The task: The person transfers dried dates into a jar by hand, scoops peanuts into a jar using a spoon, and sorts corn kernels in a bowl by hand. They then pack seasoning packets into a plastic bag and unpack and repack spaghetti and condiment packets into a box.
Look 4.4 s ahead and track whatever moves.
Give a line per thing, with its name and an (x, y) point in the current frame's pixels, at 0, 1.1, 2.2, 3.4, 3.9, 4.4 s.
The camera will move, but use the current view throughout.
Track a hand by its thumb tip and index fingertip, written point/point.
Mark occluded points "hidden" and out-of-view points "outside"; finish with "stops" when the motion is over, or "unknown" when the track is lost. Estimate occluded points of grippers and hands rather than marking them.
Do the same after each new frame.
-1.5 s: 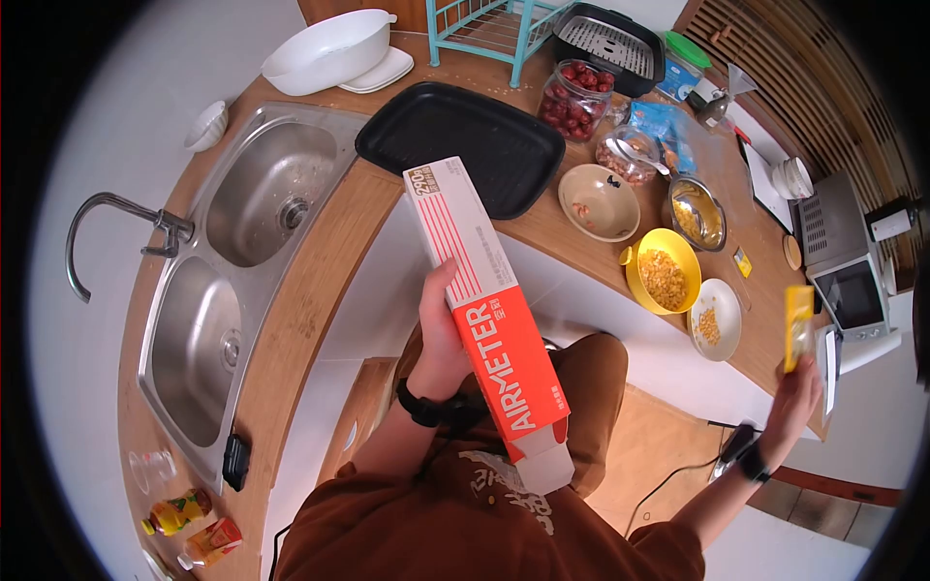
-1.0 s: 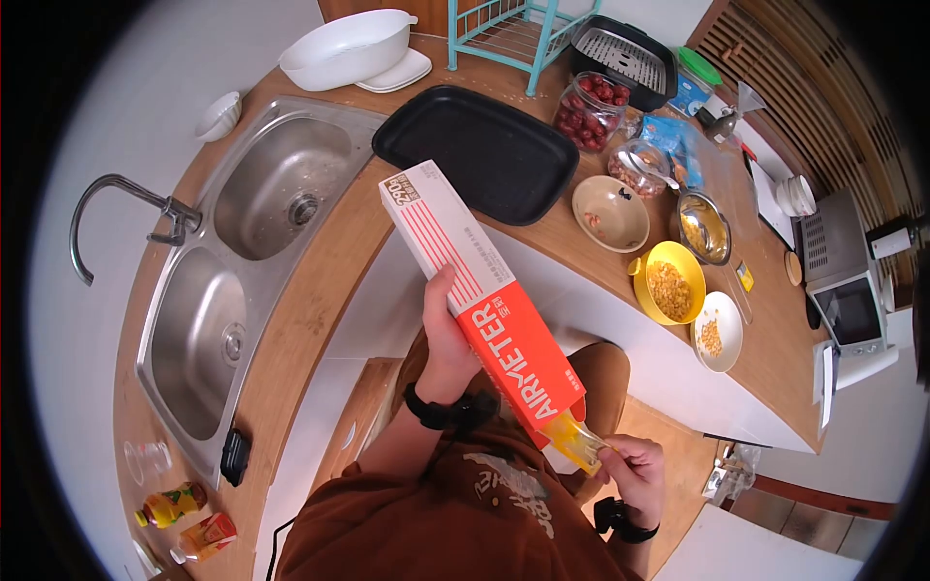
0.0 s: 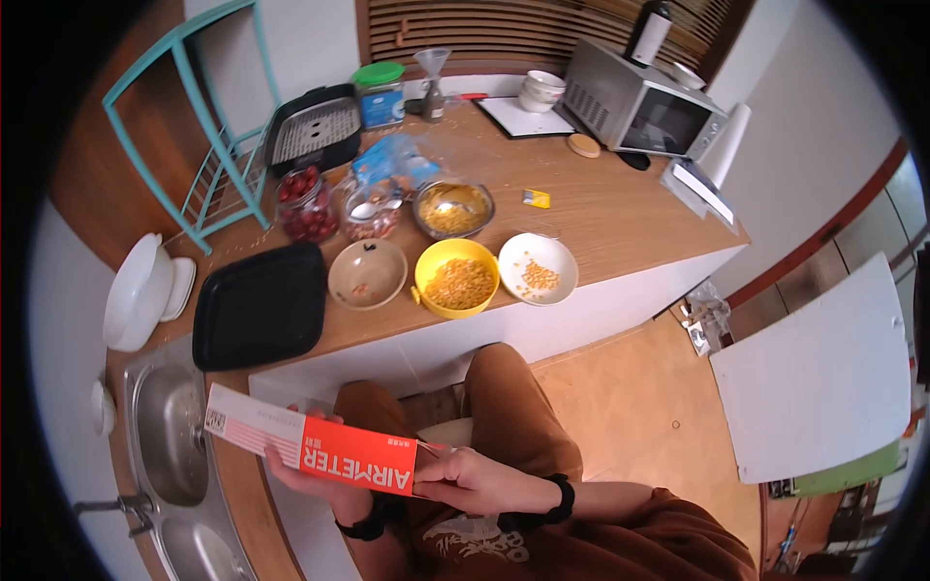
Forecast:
red and white spaghetti box: (312, 443) (323, 428) (312, 436) (307, 444) (315, 440) (324, 444)
small yellow seasoning packet: (536, 199) (536, 199) (467, 378) (419, 425) hidden hidden
left hand: (267, 445)/(292, 407) (273, 429)/(303, 396) (270, 450)/(284, 415) (274, 458)/(281, 423) (281, 451)/(291, 413) (274, 437)/(307, 405)
right hand: (420, 489)/(400, 484) (540, 191)/(549, 183) (478, 376)/(470, 386) (409, 441)/(396, 443) (425, 433)/(417, 430) (428, 462)/(402, 435)

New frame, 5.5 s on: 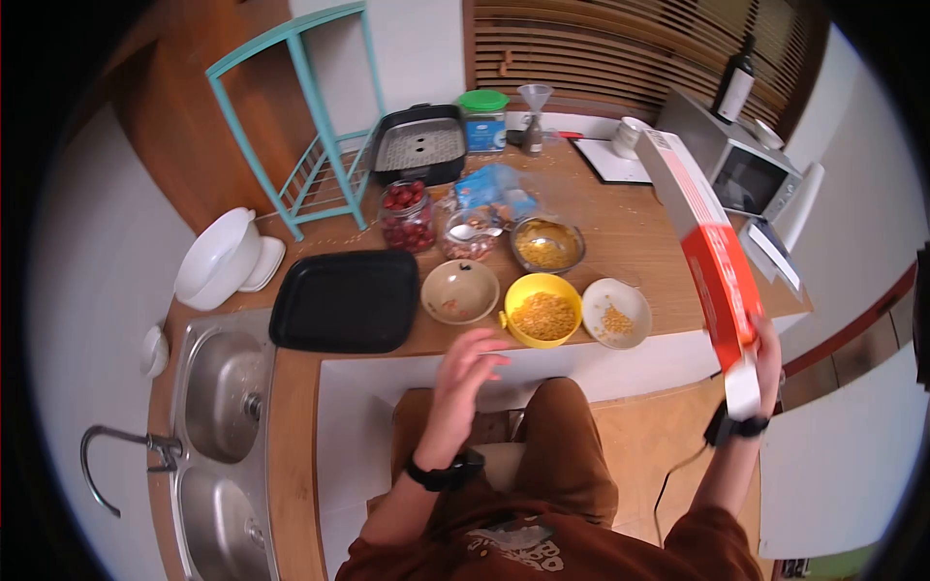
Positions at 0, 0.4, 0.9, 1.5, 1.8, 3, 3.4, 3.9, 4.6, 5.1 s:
red and white spaghetti box: (709, 247) (642, 219) (622, 235) stops
large clear glass jar: (407, 216) (407, 216) (407, 216) (407, 216) (411, 219) (377, 219) (380, 267) (364, 277) (346, 269) (345, 264)
dried red dates: (407, 222) (407, 222) (407, 222) (407, 220) (415, 225) (378, 224) (375, 271) (358, 284) (340, 290) (344, 311)
left hand: (488, 355)/(491, 330) (458, 341)/(461, 321) (450, 352)/(456, 335) (409, 232)/(371, 207) (434, 208)/(387, 175) (365, 198)/(320, 176) (334, 250)/(324, 243) (310, 276)/(323, 270) (297, 274)/(318, 271) (296, 275)/(318, 271)
right hand: (751, 312)/(723, 294) (676, 228)/(664, 231) (655, 246)/(654, 247) (572, 360)/(566, 340) (570, 404)/(565, 382) (417, 261)/(439, 219) (385, 234)/(371, 249) (334, 261)/(360, 249) (317, 286)/(327, 224) (308, 286)/(314, 221)

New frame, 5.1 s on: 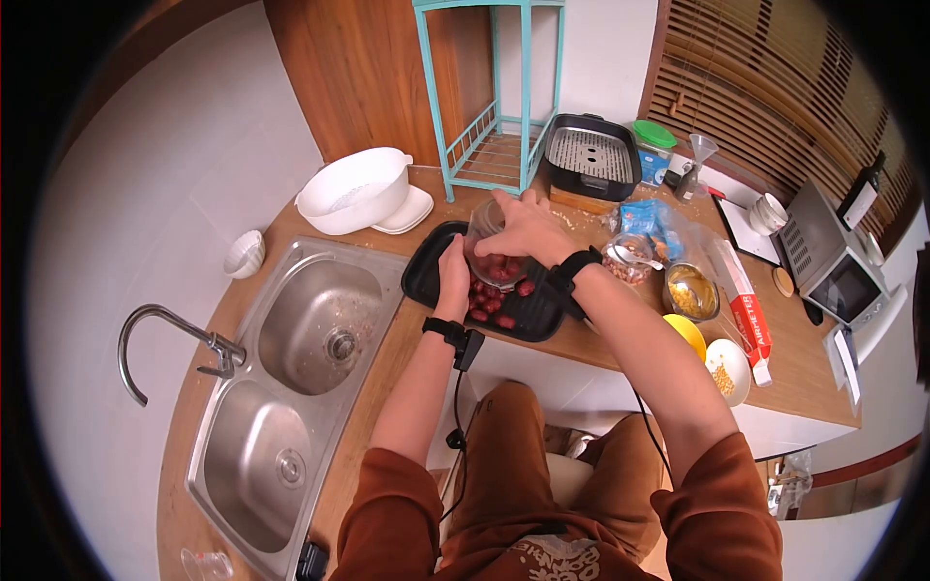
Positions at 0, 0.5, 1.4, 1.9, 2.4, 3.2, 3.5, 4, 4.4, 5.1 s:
large clear glass jar: (500, 243) (510, 239) (609, 231) (615, 226) (577, 242) (573, 251) (572, 267) (570, 256) (576, 218) (563, 210)
dried red dates: (496, 288) (504, 300) (516, 285) (506, 283) (514, 275) stops
left hand: (457, 236)/(480, 240) (463, 238)/(481, 242) (524, 284)/(508, 253) (492, 264)/(467, 240) (579, 266)/(565, 185) (589, 282)/(561, 209) (572, 261)/(557, 227) (553, 220)/(542, 196) (505, 216)/(503, 208) (519, 351)/(500, 309)
right hand: (484, 253)/(501, 192) (491, 249)/(509, 188) (624, 213)/(630, 192) (665, 220)/(623, 226) (631, 248)/(569, 238) (589, 261)/(584, 245) (600, 260)/(588, 250) (597, 247)/(588, 244) (603, 209)/(592, 200) (583, 193)/(578, 186)

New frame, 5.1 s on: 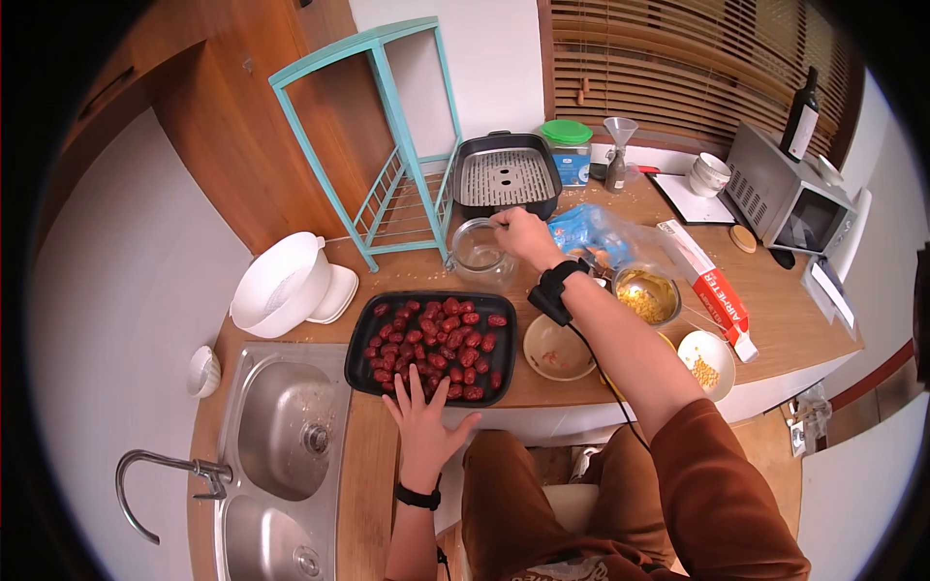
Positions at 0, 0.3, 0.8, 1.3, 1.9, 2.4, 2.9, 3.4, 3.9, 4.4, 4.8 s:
dried red dates: (432, 346) (432, 346) (432, 346) (441, 347) (449, 353) (447, 351) (443, 353) (440, 350) (447, 350) (453, 347) (454, 348)
left hand: (476, 417)/(445, 381) (478, 413)/(454, 386) (486, 409)/(473, 396) (479, 411)/(447, 371) (454, 372)/(430, 318) (455, 372)/(434, 324) (422, 368)/(404, 334) (428, 362)/(407, 328) (442, 378)/(421, 336) (462, 358)/(438, 329) (458, 351)/(440, 322)
right hand: (498, 230)/(492, 223) (500, 227)/(497, 225) (492, 252)/(497, 231) (460, 373)/(459, 331) (466, 351)/(462, 317) (473, 389)/(460, 349) (460, 398)/(455, 354) (444, 377)/(450, 326) (456, 391)/(461, 347) (467, 377)/(477, 340) (463, 366)/(477, 328)

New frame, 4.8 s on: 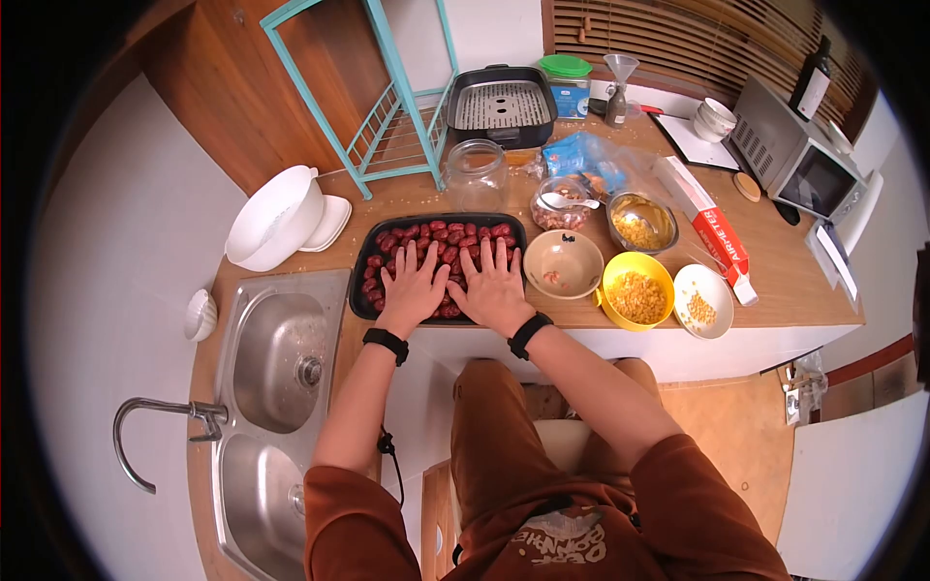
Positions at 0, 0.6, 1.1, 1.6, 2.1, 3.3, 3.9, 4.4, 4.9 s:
small clear jar: (561, 205) (561, 205) (563, 199) (565, 203) (561, 192) (547, 240) (572, 249) (558, 237) (561, 233)
peanuts: (559, 215) (559, 215) (565, 210) (564, 206) (557, 205) hidden (572, 283) (561, 270) (561, 270)
white soup spoon: (567, 200) (567, 200) (565, 196) (587, 180) (631, 198) (586, 271) (607, 268) (612, 261) (615, 252)
left hand: (448, 271)/(430, 243) (525, 221)/(507, 192) (578, 221)/(547, 189) (578, 220)/(551, 178) (579, 197)/(553, 174) (553, 263)/(573, 220) (571, 259)/(595, 240) (564, 248)/(591, 231) (559, 251)/(589, 215)
right hand: (452, 285)/(467, 248) (568, 191)/(574, 187) (586, 202)/(592, 196) (606, 179)/(609, 184) (665, 216)/(660, 220) (610, 268)/(604, 271) (618, 276)/(617, 274) (632, 286)/(632, 280) (636, 288)/(637, 278)

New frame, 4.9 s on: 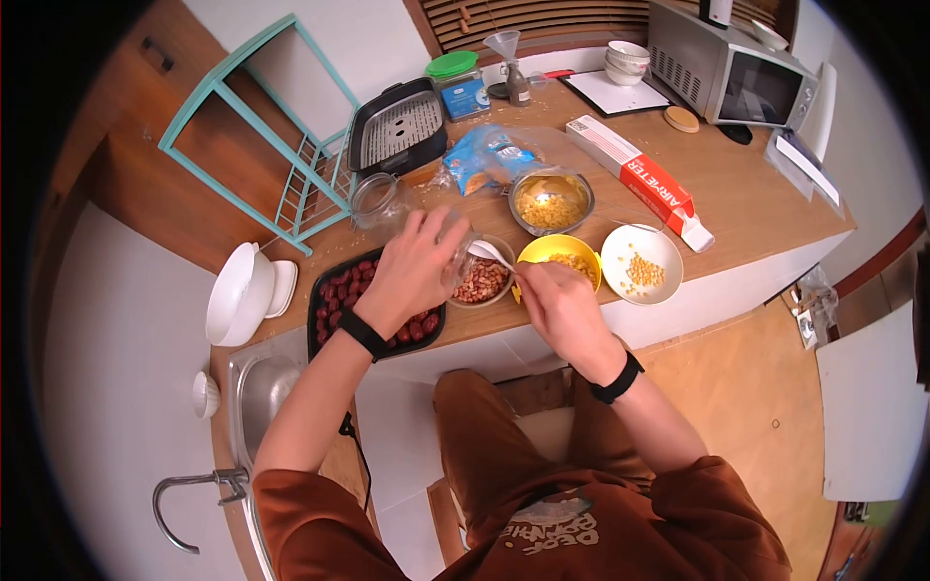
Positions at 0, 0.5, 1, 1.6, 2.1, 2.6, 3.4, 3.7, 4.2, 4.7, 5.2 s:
small clear jar: (443, 250) (471, 240) (434, 227) (445, 208) (453, 211) stops
white soup spoon: (491, 254) (492, 263) (500, 253) (499, 261) (496, 268) (495, 275) stops
empty clear plastic bag: (549, 147) (549, 147) (549, 147) (549, 147) (549, 147) (549, 147) (549, 147) (550, 144) (550, 140) (599, 113) (599, 113)
plastic bag of blue seasoning packets: (487, 160) (487, 160) (487, 160) (487, 160) (487, 160) (487, 160) (487, 160) (487, 160) (487, 160) (487, 160) (487, 141)
left hand: (449, 267)/(464, 223) (470, 258)/(496, 227) (442, 256)/(426, 195) (467, 217)/(430, 194) (472, 219)/(428, 198) (454, 249)/(415, 201) (470, 377)/(447, 345) (439, 384)/(416, 356) (430, 324)/(408, 292) (421, 219)/(405, 189) (406, 207)/(394, 175)
right hand: (525, 284)/(523, 273) (515, 283)/(509, 270) (538, 272)/(538, 264) (516, 265)/(519, 270) (513, 286)/(516, 284) (505, 312)/(511, 296) (642, 290)/(646, 275) (483, 178)/(481, 128) (537, 115)/(543, 113) (495, 142)/(470, 132) (492, 136)/(488, 137)

